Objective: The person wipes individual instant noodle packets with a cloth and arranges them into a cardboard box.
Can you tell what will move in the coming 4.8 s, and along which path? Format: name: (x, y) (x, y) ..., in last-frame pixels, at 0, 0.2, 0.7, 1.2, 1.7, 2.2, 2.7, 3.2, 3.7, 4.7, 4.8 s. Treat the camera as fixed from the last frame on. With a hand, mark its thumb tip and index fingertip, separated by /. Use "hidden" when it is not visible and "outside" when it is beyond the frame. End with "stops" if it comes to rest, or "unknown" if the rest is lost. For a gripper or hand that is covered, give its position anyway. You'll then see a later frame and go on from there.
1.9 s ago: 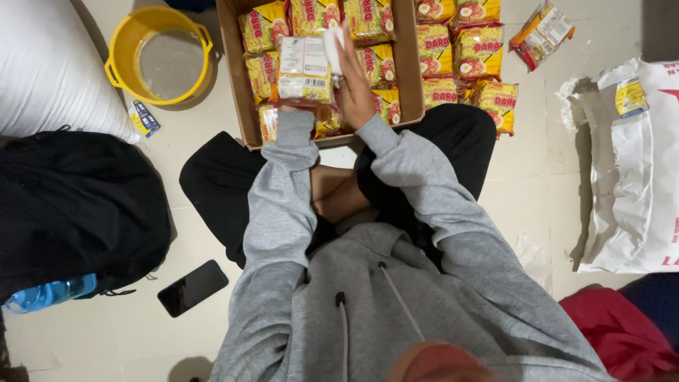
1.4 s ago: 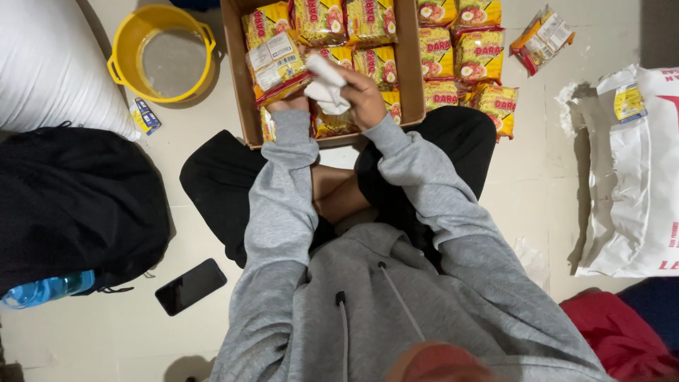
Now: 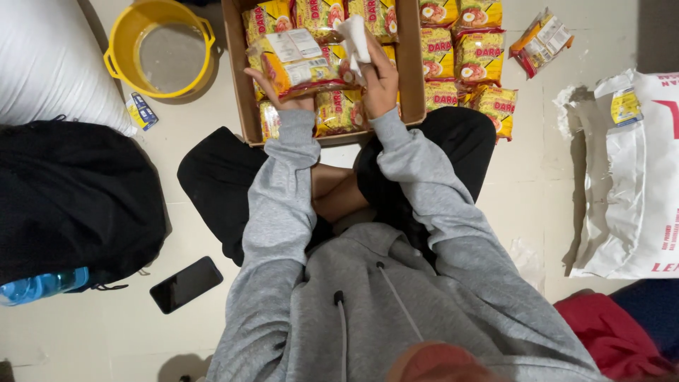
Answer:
yellow instant noodle packet: (300, 64) (305, 65) (329, 97) (325, 83) (316, 71) (324, 65) (313, 67) (308, 68) (322, 73) (334, 72) (333, 73)
white wiping cloth: (355, 42) (318, 58) (334, 57) (341, 54) (332, 61) (349, 56) (345, 63) (336, 69) (349, 53) (366, 43) (360, 47)
left hand: (249, 80)/(264, 49) (264, 64)/(280, 32) (297, 69)/(330, 53) (284, 64)/(321, 40) (282, 61)/(289, 51) (290, 57)/(280, 39) (286, 64)/(289, 60) (284, 66)/(277, 70) (307, 66)/(289, 66) (296, 70)/(302, 57) (300, 70)/(303, 61)
right hand: (365, 70)/(361, 33) (342, 89)/(313, 61) (351, 78)/(328, 60) (361, 70)/(339, 47) (341, 79)/(331, 51) (341, 86)/(348, 45) (348, 79)/(342, 51) (343, 91)/(332, 63) (351, 78)/(345, 43) (363, 62)/(369, 33) (355, 65)/(361, 34)

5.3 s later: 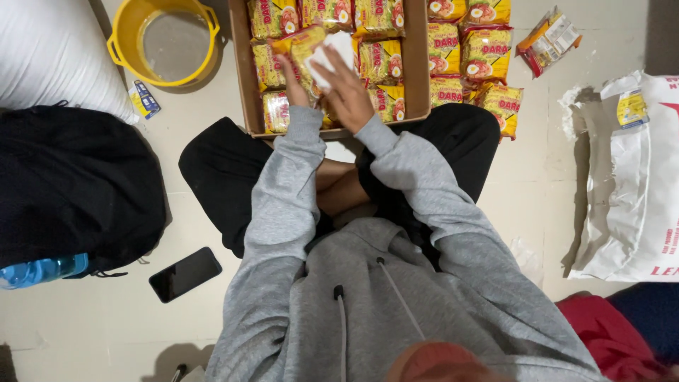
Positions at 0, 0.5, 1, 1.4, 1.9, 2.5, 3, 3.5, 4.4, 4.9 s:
yellow instant noodle packet: (313, 62) (333, 67) (338, 76) (339, 80) (346, 80) (347, 79) (342, 67) (356, 59) (348, 62) (432, 47)
white wiping cloth: (331, 58) (341, 44) (356, 31) (350, 39) (361, 33) (361, 32) (364, 53) (353, 70) (331, 100) (376, 72)
left hand: (278, 62)/(289, 47) (308, 61)/(315, 45) (316, 64)/(326, 54) (329, 65)/(327, 44) (332, 73)/(336, 43) (333, 71)/(335, 41) (321, 66)/(317, 32) (121, 254)/(132, 204) (248, 264)/(244, 249) (274, 271)/(269, 261)
right hand: (327, 85)/(312, 64) (330, 76)/(318, 50) (355, 50)/(349, 20) (344, 69)/(335, 41) (361, 49)/(351, 30) (361, 52)/(349, 35) (357, 76)/(369, 40) (372, 58)/(357, 54) (363, 62)/(356, 45) (457, 65)/(443, 24)

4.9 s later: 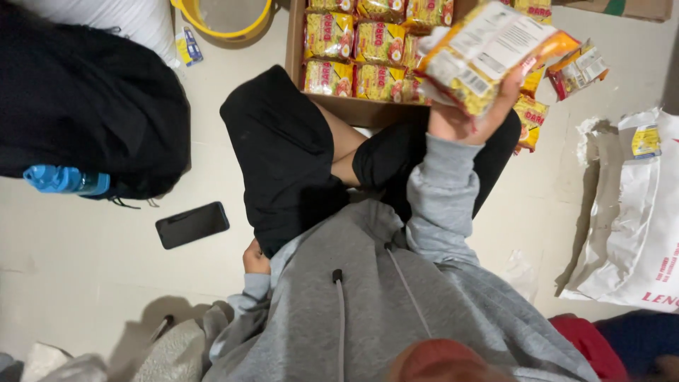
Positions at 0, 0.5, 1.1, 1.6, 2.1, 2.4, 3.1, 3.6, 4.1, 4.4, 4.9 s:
yellow instant noodle packet: (493, 57) (509, 74) (505, 73) (501, 69) (499, 70) (498, 71) (492, 67) (487, 61) (492, 68) (490, 72) (485, 75)
white wiping cloth: (433, 69) (461, 83) (457, 81) (455, 80) (455, 82) (452, 83) (447, 81) (444, 75) (449, 77) (450, 82) (445, 84)
left hand: (269, 246)/(267, 236) (267, 231)/(263, 217) (267, 244)/(265, 232) (266, 238)/(258, 222) (263, 242)/(262, 224) (268, 240)/(264, 221) (147, 160)/(139, 151) (218, 109)/(216, 103) (151, 95)/(180, 103) (141, 96)/(169, 105) (141, 58)/(173, 9)
right hand: (514, 79)/(508, 39) (541, 89)/(534, 56) (533, 88)/(528, 55) (528, 86)/(524, 53) (527, 87)/(522, 57) (533, 79)/(509, 58) (523, 82)/(504, 58) (519, 73)/(505, 50) (515, 83)/(509, 60) (514, 86)/(510, 63) (509, 88)/(504, 65)

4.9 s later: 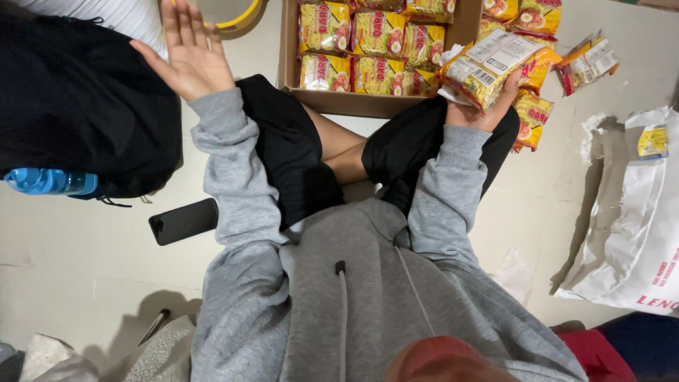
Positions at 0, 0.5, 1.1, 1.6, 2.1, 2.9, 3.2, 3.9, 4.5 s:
yellow instant noodle packet: (491, 67) (490, 66) (411, 44) (366, 29) (372, 53) (381, 32) (397, 40) (378, 40) (380, 55)
white wiping cloth: (450, 76) (448, 75) (441, 55) (378, 68) (389, 34) (403, 20) (442, 21) (414, 19) (419, 27)
left hand: (135, 55)/(167, 3) (154, 45)/outside (396, 63)/(381, 20) (340, 35)/(344, 21) (349, 37)/(383, 21) (382, 11)/(404, 7) (383, 5)/(403, 15) (355, 18)/(375, 15) (359, 36)/(377, 29)
right hand: (516, 81)/(511, 56) (513, 81)/(508, 60) (425, 55)/(426, 42) (356, 101)/(369, 54) (404, 16)/(403, 14) (403, 42)/(400, 2) (454, 12)/outside (418, 32)/outside (421, 38)/(420, 4)

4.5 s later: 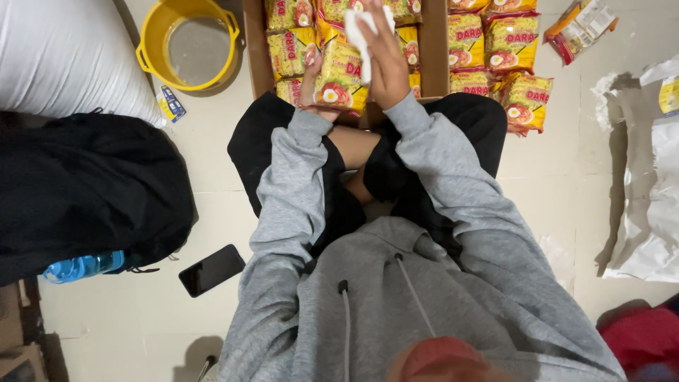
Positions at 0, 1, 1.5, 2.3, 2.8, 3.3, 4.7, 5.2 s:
yellow instant noodle packet: (345, 70) (340, 73) (326, 66) (343, 63) (346, 85) (350, 92) (357, 57) (310, 64)
white wiping cloth: (364, 38) (351, 53) (334, 89) (335, 87) (361, 58) (366, 68) (380, 93) (403, 49)
left hand: (320, 59)/(336, 47) (313, 63)/(330, 53) (299, 62)/(320, 53) (306, 66)/(322, 50) (323, 75)/(339, 61) (339, 85)/(355, 76) (333, 84)/(329, 58) (287, 67)/(300, 52)
right hand: (370, 47)/(357, 18) (360, 66)/(338, 46) (338, 102)/(317, 88) (330, 108)/(320, 82) (363, 58)/(353, 31) (357, 72)/(354, 41) (378, 79)/(382, 57) (423, 49)/(414, 41)

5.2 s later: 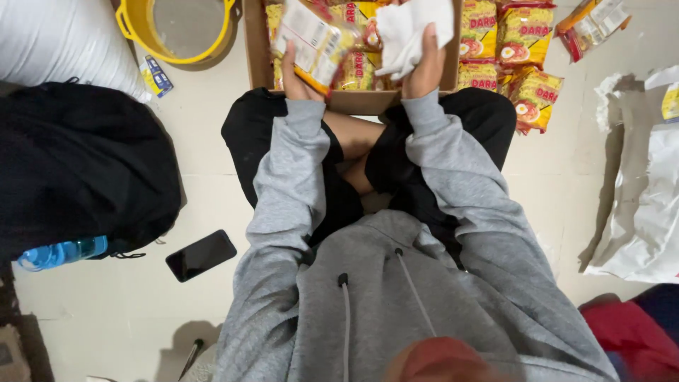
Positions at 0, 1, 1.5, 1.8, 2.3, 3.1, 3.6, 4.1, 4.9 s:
yellow instant noodle packet: (313, 45) (346, 66) (340, 56) (336, 63) (335, 56) (349, 74) (348, 67) (344, 68) (351, 66)
white wiping cloth: (412, 34) (368, 68) (419, 60) (361, 42) (387, 100) (381, 35) (408, 34) (388, 35) (378, 48)
left hand: (289, 47)/(303, 32) (331, 48)/(347, 46) (319, 42)/(340, 31) (320, 45)/(335, 37) (313, 42)/(332, 32) (333, 54)/(345, 47) (329, 49)/(343, 44) (328, 50)/(344, 39) (341, 54)/(338, 34)
right hand: (433, 34)/(423, 25) (360, 89)/(371, 80) (432, 60)/(438, 44) (367, 74)/(346, 44) (405, 102)/(400, 75) (385, 48)/(379, 30) (411, 50)/(414, 26) (392, 61)/(375, 27) (371, 68)/(365, 27)

